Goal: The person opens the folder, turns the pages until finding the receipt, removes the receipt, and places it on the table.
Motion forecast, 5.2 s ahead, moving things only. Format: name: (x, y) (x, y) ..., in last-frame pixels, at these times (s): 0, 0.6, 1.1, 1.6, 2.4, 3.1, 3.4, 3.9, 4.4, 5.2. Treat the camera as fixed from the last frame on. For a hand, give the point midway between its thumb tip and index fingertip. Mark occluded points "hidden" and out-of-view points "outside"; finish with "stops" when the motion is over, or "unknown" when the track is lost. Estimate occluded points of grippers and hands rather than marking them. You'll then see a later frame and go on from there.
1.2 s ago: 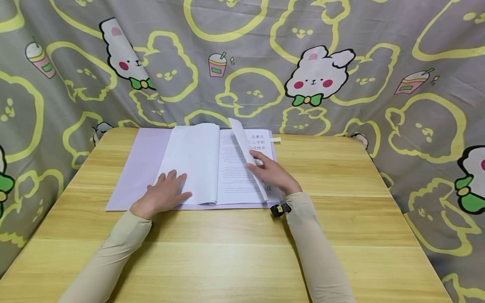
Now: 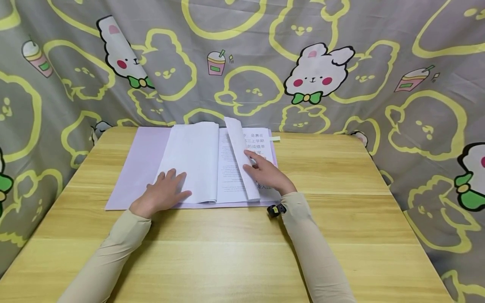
right hand: (243, 157) (239, 161) (236, 164) (231, 167) (224, 171) (218, 176) (215, 178) (213, 180) (211, 181) (205, 183)

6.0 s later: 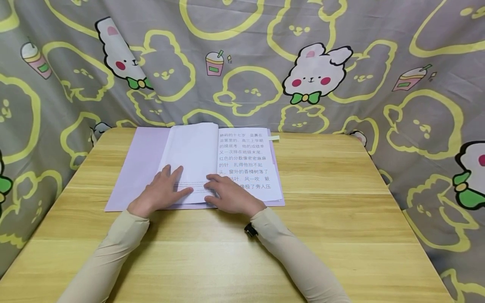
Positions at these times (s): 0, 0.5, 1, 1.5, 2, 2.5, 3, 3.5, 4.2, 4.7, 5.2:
right hand: (203, 194) (206, 186) (222, 171) (248, 158) (268, 152) (274, 154) (273, 155) (273, 154) (266, 151) (253, 153) (242, 159)

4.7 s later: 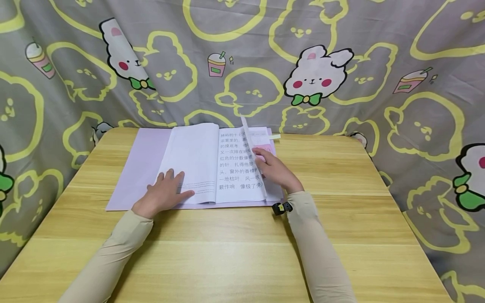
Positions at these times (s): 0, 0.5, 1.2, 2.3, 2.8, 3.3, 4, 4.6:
right hand: (254, 154) (243, 159) (237, 163) (226, 170) (223, 173) (218, 176) (213, 180) (211, 185)

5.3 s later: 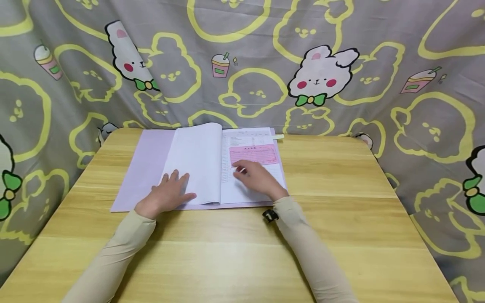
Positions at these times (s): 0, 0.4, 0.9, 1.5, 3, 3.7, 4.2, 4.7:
pink paper receipt: (254, 155) (254, 155) (253, 156) (253, 157) (253, 159) (265, 159) (277, 157) (289, 156)
right hand: (233, 170) (273, 152) (278, 156) (275, 159) (278, 156) (290, 155) (302, 154) (314, 156)

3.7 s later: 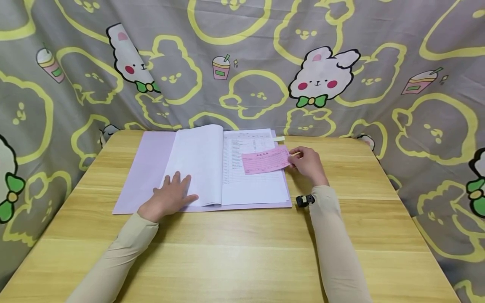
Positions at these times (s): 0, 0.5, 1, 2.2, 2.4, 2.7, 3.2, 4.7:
pink paper receipt: (266, 161) (278, 159) (290, 158) (313, 165) stops
right hand: (291, 157) (303, 156) (315, 157) (341, 167) (341, 168) (340, 164) (320, 159) (288, 172)

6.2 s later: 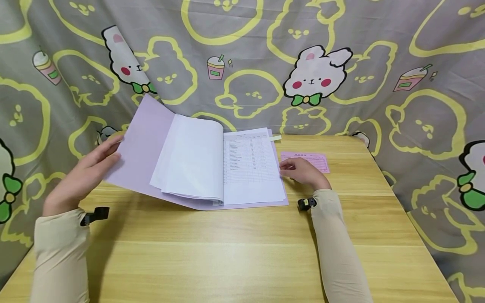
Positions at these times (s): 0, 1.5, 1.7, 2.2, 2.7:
lilac folder with white pages: (200, 161) (218, 160) (227, 160) (237, 162) (240, 164)
left hand: (118, 144) (167, 150) (186, 163) (205, 183) (209, 201)

